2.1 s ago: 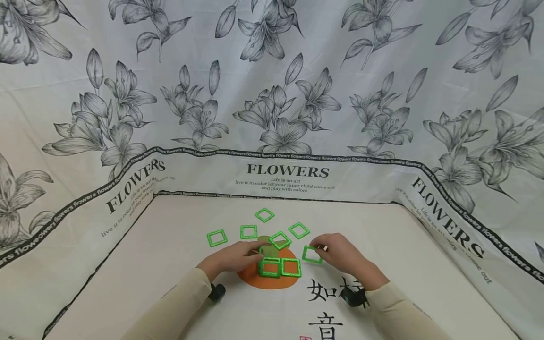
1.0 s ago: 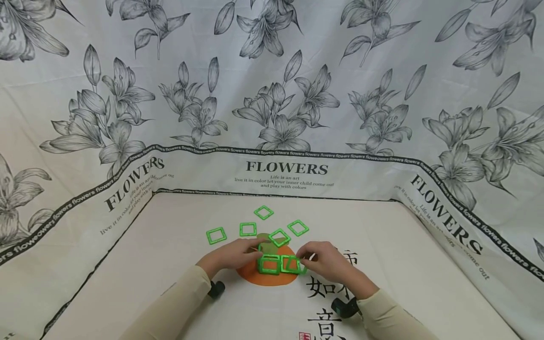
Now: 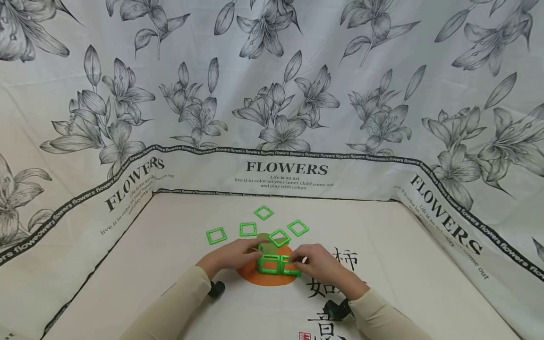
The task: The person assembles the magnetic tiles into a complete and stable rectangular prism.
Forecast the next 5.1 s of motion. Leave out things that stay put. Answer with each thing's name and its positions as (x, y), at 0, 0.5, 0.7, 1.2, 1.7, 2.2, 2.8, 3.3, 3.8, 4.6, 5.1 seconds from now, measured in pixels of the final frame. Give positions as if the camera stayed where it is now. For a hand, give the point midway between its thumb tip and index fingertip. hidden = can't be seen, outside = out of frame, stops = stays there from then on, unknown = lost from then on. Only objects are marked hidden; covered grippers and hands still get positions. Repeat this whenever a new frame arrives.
green magnetic tile assembly: (278, 263) (278, 263) (278, 263) (278, 263) (277, 263) (273, 262) (269, 263) (266, 259) (265, 256) stops
green square magnetic tile: (291, 268) (290, 268) (290, 268) (290, 268) (289, 269) (284, 272) (270, 276) (260, 274) (254, 269) stops
left hand: (275, 246) (274, 246) (274, 246) (276, 249) (275, 249) (272, 244) (272, 242) (272, 238) (271, 233) stops
right hand: (299, 263) (298, 261) (298, 262) (298, 262) (297, 263) (291, 268) (277, 274) (265, 272) (259, 264) (263, 262) (277, 256)

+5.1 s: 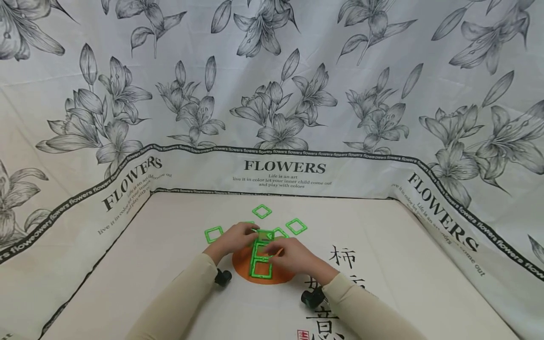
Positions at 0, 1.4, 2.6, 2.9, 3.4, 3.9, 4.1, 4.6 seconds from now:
green square magnetic tile: (279, 235) (280, 239) (286, 242) (285, 243) (285, 244) (284, 245) (283, 245) (280, 247)
right hand: (275, 255) (290, 243) (294, 246) (293, 247) (291, 244) (289, 240) (289, 239) (286, 236)

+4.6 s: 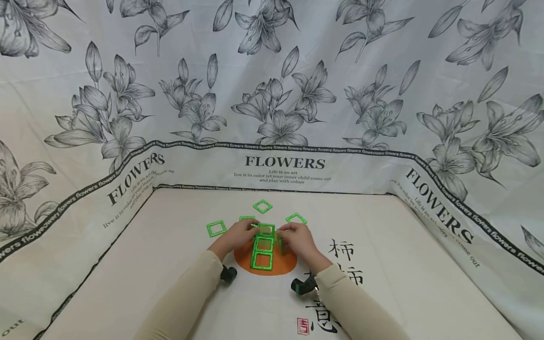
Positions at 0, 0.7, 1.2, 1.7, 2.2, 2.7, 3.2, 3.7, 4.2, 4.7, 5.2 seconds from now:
right hand: (287, 230) (284, 229) (282, 229) (281, 228) (281, 228) (284, 227) (292, 228) (299, 227) (303, 225) stops

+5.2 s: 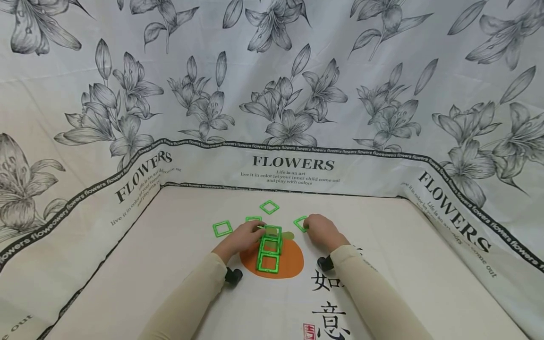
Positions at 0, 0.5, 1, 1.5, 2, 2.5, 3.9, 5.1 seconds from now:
green square magnetic tile: (303, 224) (304, 225) (302, 228) (302, 231) (302, 235) (300, 240) (293, 252) (281, 254)
right hand: (315, 229) (315, 231) (312, 233) (311, 230) (312, 235) (309, 238) (298, 244) (288, 244)

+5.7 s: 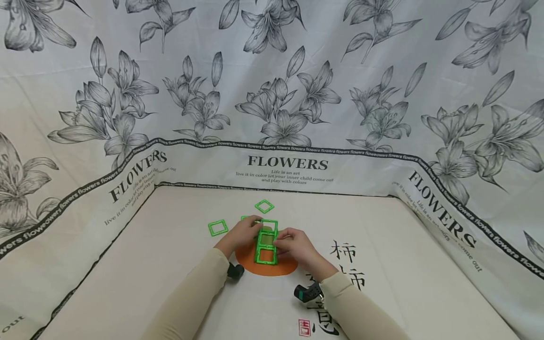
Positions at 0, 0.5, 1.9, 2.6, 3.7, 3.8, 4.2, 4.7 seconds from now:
green magnetic tile assembly: (267, 243) (267, 242) (268, 243) (269, 242) (282, 237) (283, 237) (287, 235) (289, 234)
left hand: (272, 220) (272, 220) (277, 220) (276, 225) (277, 232) (277, 231) (280, 226) (283, 220)
right hand: (284, 240) (283, 240) (285, 218) (287, 219) (305, 219) (306, 219) (313, 222) (315, 223)

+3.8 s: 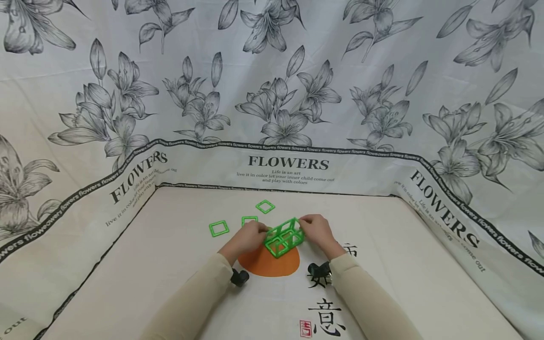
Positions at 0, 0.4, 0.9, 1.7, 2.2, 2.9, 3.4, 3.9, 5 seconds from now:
left hand: (278, 232) (280, 226) (283, 220) (284, 220) (272, 219) (254, 221) (244, 221) (237, 223) (233, 225)
right hand: (307, 219) (314, 222) stops

